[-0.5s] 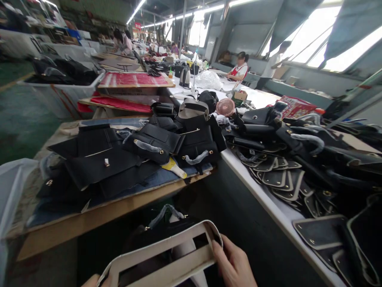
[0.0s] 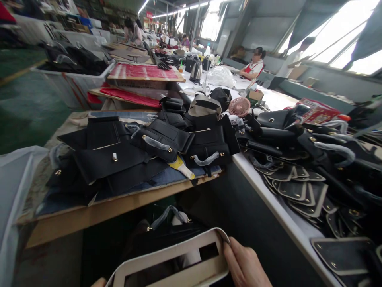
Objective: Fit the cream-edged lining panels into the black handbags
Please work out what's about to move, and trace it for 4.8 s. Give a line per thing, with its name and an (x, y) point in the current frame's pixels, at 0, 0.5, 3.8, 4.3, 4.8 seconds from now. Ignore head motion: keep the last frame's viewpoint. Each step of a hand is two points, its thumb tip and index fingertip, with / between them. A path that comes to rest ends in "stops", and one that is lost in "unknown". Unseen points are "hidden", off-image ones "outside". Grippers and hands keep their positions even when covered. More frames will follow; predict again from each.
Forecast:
black handbag with cream interior and wrapped handle: (170, 254) (173, 274) hidden hidden outside
cream slotted frame insert: (170, 265) (177, 266) hidden hidden outside

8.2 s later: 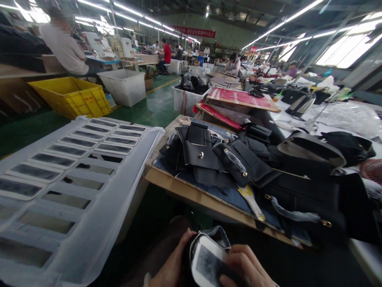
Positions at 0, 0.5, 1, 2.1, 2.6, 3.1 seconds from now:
black handbag with cream interior and wrapped handle: hidden hidden (199, 262) hidden hidden (221, 275)
cream-edged lining panel with black divider: hidden hidden (217, 270) hidden outside outside

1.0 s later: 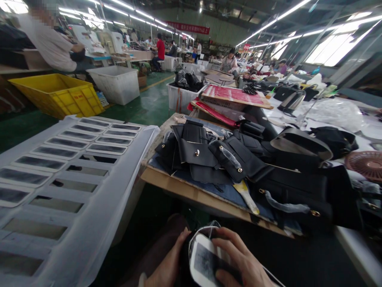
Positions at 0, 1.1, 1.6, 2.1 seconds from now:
black handbag with cream interior and wrapped handle: (197, 259) hidden hidden (219, 270)
cream-edged lining panel with black divider: (215, 265) hidden (249, 281) outside

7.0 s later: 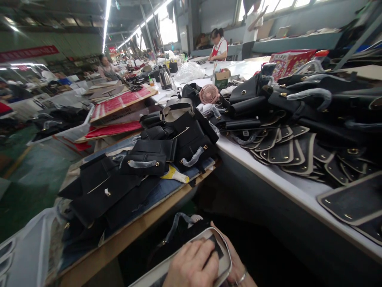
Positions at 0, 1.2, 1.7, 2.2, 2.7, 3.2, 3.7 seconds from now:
black handbag with cream interior and wrapped handle: (179, 251) (166, 256) (173, 257) (169, 253) (170, 252) (181, 265) (177, 257)
cream-edged lining panel with black divider: (182, 267) (186, 285) (187, 269) (168, 278) (169, 277) (185, 271) (185, 267)
left hand: (214, 259)/(218, 255) (206, 244)/(215, 242) (207, 230)/(219, 231) (220, 275)/(216, 270) (222, 281)/(218, 265) (206, 229)/(218, 233) (204, 230)/(218, 236)

